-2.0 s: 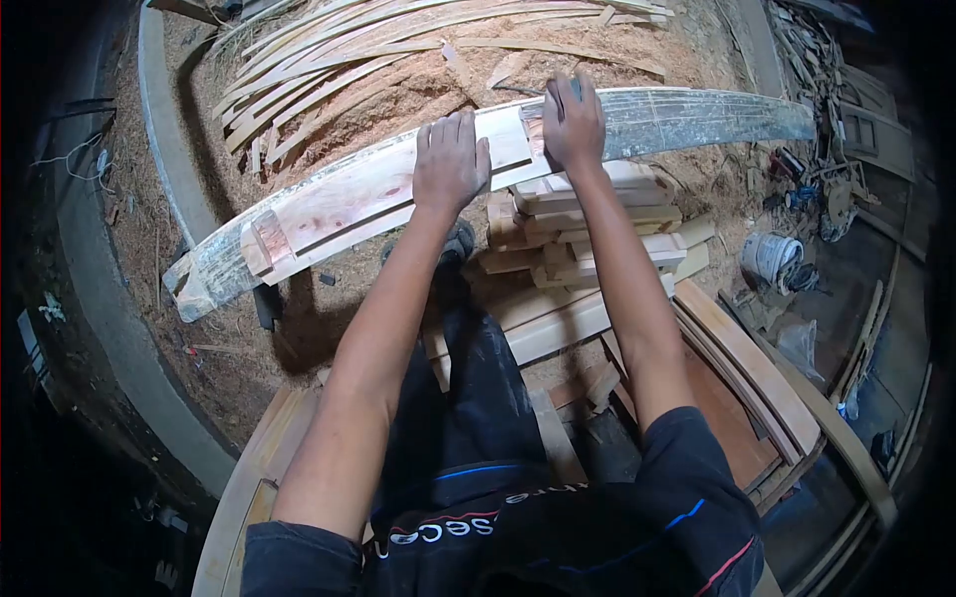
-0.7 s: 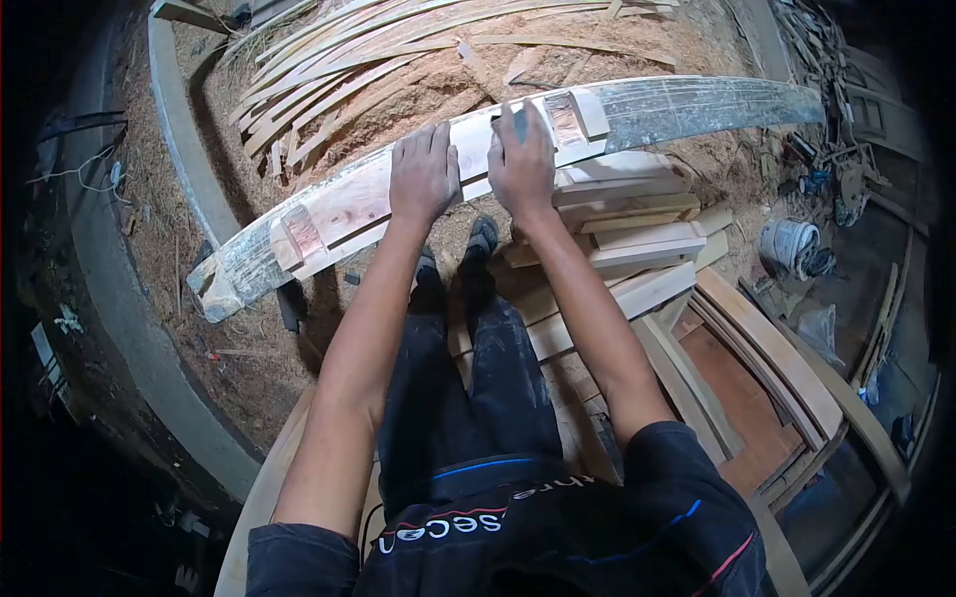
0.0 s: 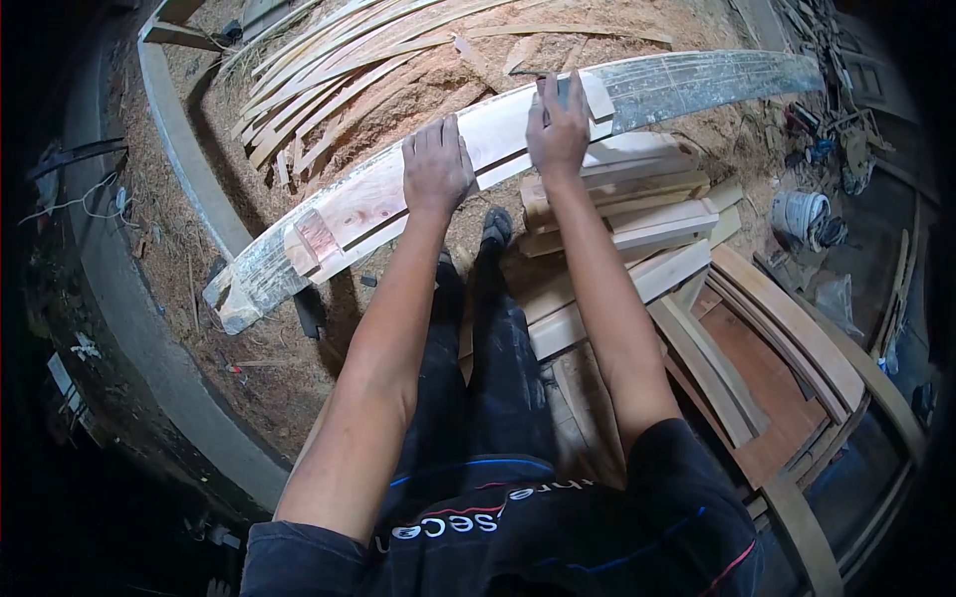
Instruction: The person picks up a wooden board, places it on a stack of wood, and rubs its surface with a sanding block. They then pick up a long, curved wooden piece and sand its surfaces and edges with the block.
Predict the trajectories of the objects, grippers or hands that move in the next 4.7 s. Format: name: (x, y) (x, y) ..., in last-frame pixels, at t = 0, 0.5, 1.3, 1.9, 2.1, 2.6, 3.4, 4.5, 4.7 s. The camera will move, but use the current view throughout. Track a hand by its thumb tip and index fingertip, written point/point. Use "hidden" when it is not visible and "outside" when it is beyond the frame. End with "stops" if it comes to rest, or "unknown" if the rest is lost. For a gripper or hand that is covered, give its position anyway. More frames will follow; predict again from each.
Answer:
dark sanding block: (557, 94) (553, 104) (466, 145) (518, 119) (473, 136) (467, 138) (474, 137) (474, 132) (372, 198)
left hand: (462, 143)/(451, 117) (457, 141)/(450, 118) (393, 179)/(386, 151) (393, 180)/(382, 154) (391, 180)/(381, 153) (389, 181)/(381, 152) (355, 214)/(336, 184) (354, 217)/(327, 192) (354, 216)/(326, 190)
right hand: (538, 100)/(545, 75) (534, 113)/(542, 83) (463, 158)/(456, 124) (500, 132)/(501, 97) (455, 153)/(460, 114) (447, 156)/(450, 118) (458, 155)/(457, 117) (462, 151)/(466, 111) (374, 221)/(355, 188)

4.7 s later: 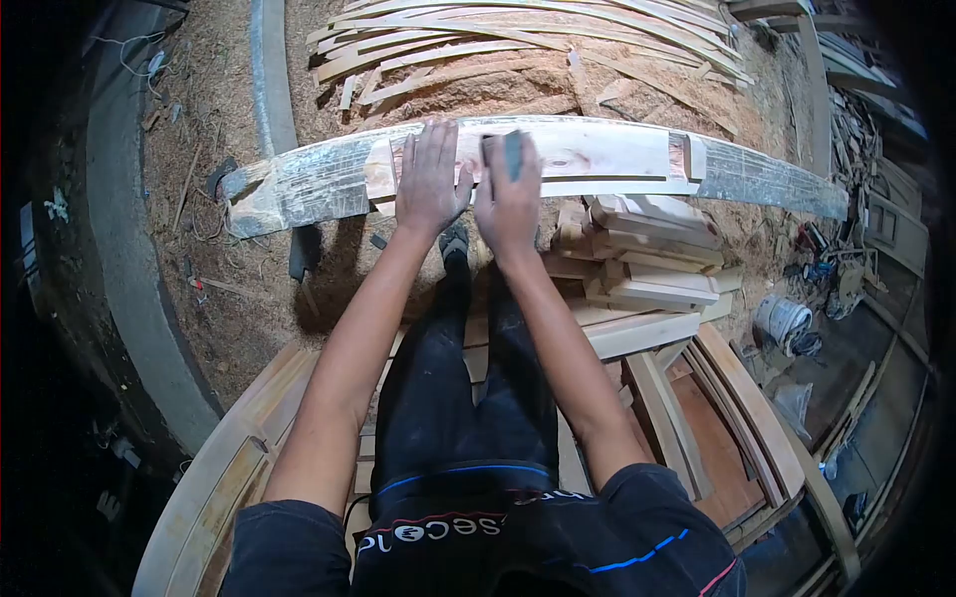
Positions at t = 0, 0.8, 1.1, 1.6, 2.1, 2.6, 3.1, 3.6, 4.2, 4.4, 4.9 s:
dark sanding block: (505, 154) (556, 137) (439, 158) (437, 157) (442, 165) (472, 174) (479, 156) (504, 147) (474, 133) (413, 191) (359, 151)
left hand: (468, 162)/(452, 123) (406, 179)/(388, 140) (401, 179)/(386, 138) (399, 181)/(366, 146) (399, 192)/(356, 164) (396, 198)/(356, 172) (418, 191)/(381, 159) (416, 191)/(381, 158) (406, 203)/(371, 170) (402, 215)/(358, 184) (391, 223)/(355, 193)
right hand: (492, 177)/(496, 135) (534, 151)/(558, 116) (429, 181)/(430, 140) (435, 185)/(431, 143) (441, 197)/(428, 152) (467, 201)/(461, 158) (466, 183)/(467, 140) (484, 174)/(494, 134) (460, 158)/(463, 114) (425, 227)/(403, 183) (383, 188)/(340, 156)

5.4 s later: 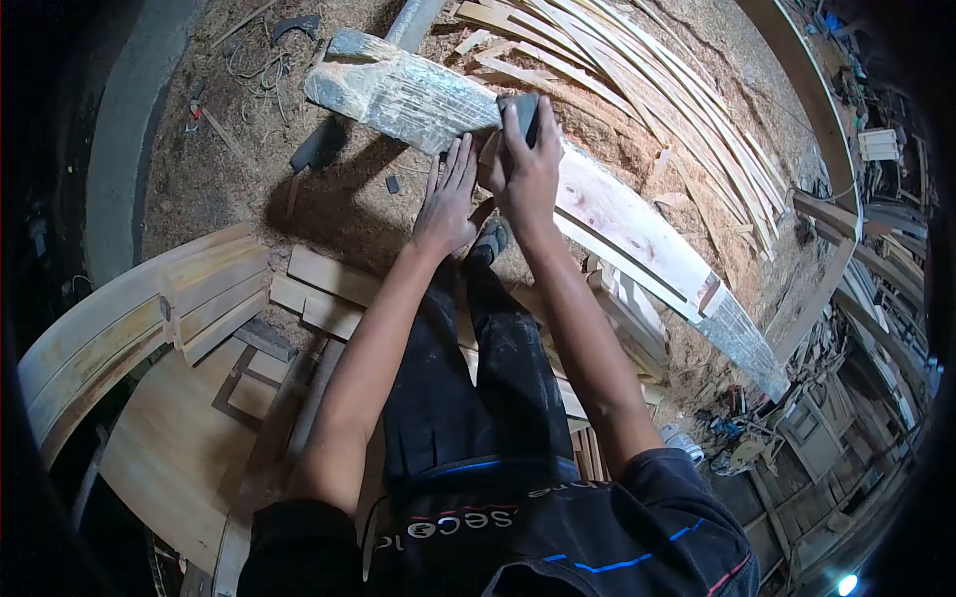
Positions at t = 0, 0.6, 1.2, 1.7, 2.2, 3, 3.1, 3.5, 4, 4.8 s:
dark sanding block: (520, 118) (495, 175) (512, 138) (518, 112) (521, 116) (524, 110) (521, 126) (511, 118) (516, 146) (497, 195)
left hand: (479, 202)/(472, 146) (467, 191)/(474, 143) (467, 188)/(473, 150) (477, 188)/(477, 140) (465, 185)/(476, 141) (457, 182)/(474, 147) (455, 182)/(474, 148) (466, 184)/(480, 148) (452, 186)/(471, 135) (469, 168)/(511, 140)
right hand: (502, 151)/(508, 107) (484, 213)/(480, 167) (487, 179)/(499, 129) (489, 146)/(509, 99) (492, 149)/(511, 103) (496, 142)/(515, 96) (495, 156)/(513, 108) (486, 154)/(503, 107) (491, 175)/(506, 132) (500, 234)/(496, 197)

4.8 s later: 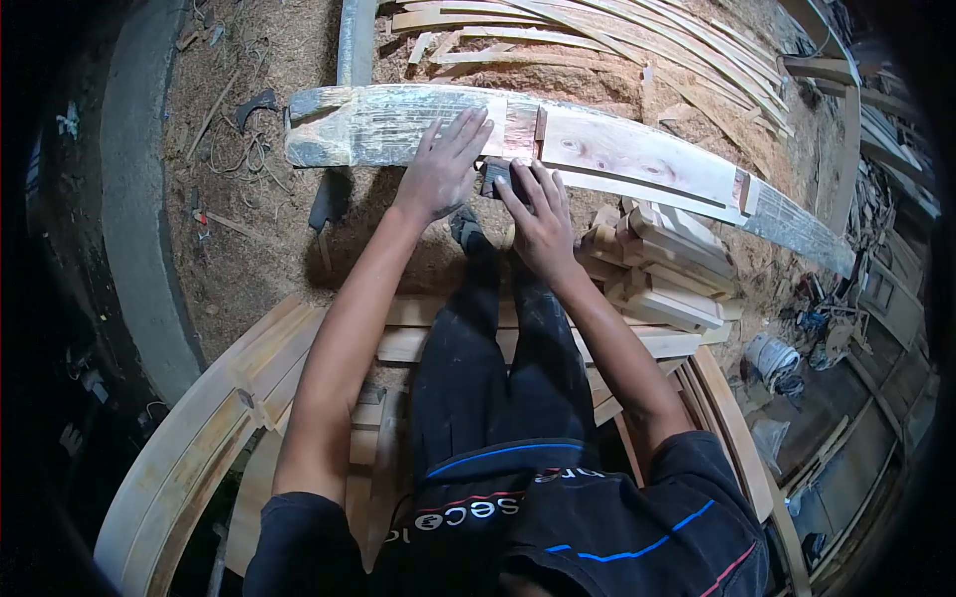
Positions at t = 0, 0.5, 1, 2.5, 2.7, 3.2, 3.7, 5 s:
dark sanding block: (500, 178) (502, 176) (519, 177) (535, 184) (529, 182) (579, 188) (613, 195) (678, 209)
left hand: (464, 164)/(489, 123) (463, 173)/(491, 124) (469, 179)/(484, 122) (472, 184)/(483, 124) (470, 182)/(482, 124) (478, 185)/(481, 123) (500, 188)/(490, 125) (590, 200)/(599, 147)
right hand: (519, 212)/(499, 180) (483, 208)/(487, 174) (499, 198)/(511, 172) (515, 197)/(523, 182) (510, 203)/(518, 186) (561, 206)/(570, 191) (592, 203)/(605, 193) (652, 218)/(663, 204)

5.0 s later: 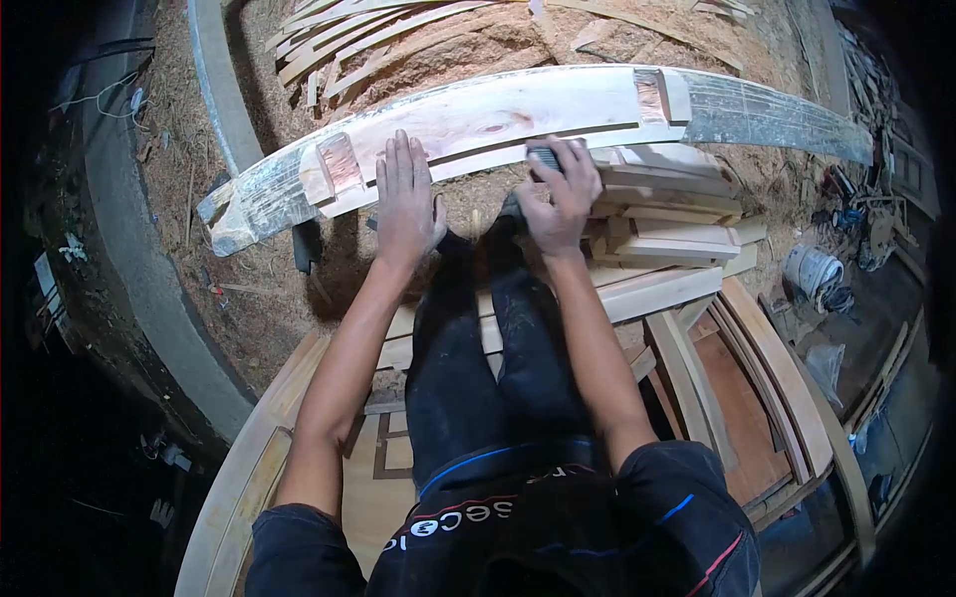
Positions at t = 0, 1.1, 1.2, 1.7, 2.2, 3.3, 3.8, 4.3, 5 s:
dark sanding block: (545, 158) (518, 164) (524, 163) (618, 152) (663, 147) (688, 144) (648, 99) (591, 91) (567, 50)
left hand: (439, 192)/(410, 140) (485, 179)/(467, 120) (486, 180)/(470, 120) (520, 167)/(514, 104) (554, 157)/(564, 94) (574, 156)/(577, 90) (578, 154)/(577, 90) (512, 180)/(507, 120) (504, 162)/(472, 102)
right hand: (517, 183)/(518, 162) (506, 190)/(506, 169) (518, 192)/(515, 173) (598, 173)/(603, 151) (636, 162)/(642, 142) (669, 161)/(671, 151) (637, 120)/(644, 101) (594, 110)/(597, 71) (575, 67)/(555, 25)

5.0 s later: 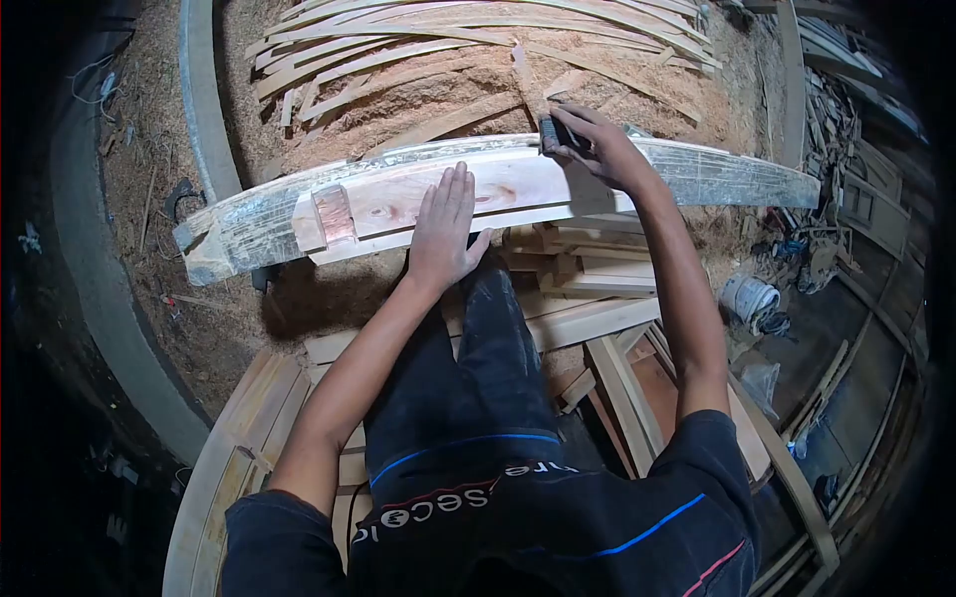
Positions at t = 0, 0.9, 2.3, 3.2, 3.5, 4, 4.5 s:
dark sanding block: (557, 134) (528, 132) (393, 158) (440, 141) (347, 163) (361, 164) (351, 171)
left hand: (487, 230)/(466, 174) (485, 231)/(456, 176) (454, 235)/(366, 192) (450, 237)/(366, 196) (443, 243)/(371, 199) stops
right hand: (561, 150)/(552, 109) (529, 148)/(517, 116) (392, 174)/(380, 137) (443, 160)/(427, 122) (351, 179)/(331, 145) (370, 178)/(343, 149) (358, 177)/(339, 163)

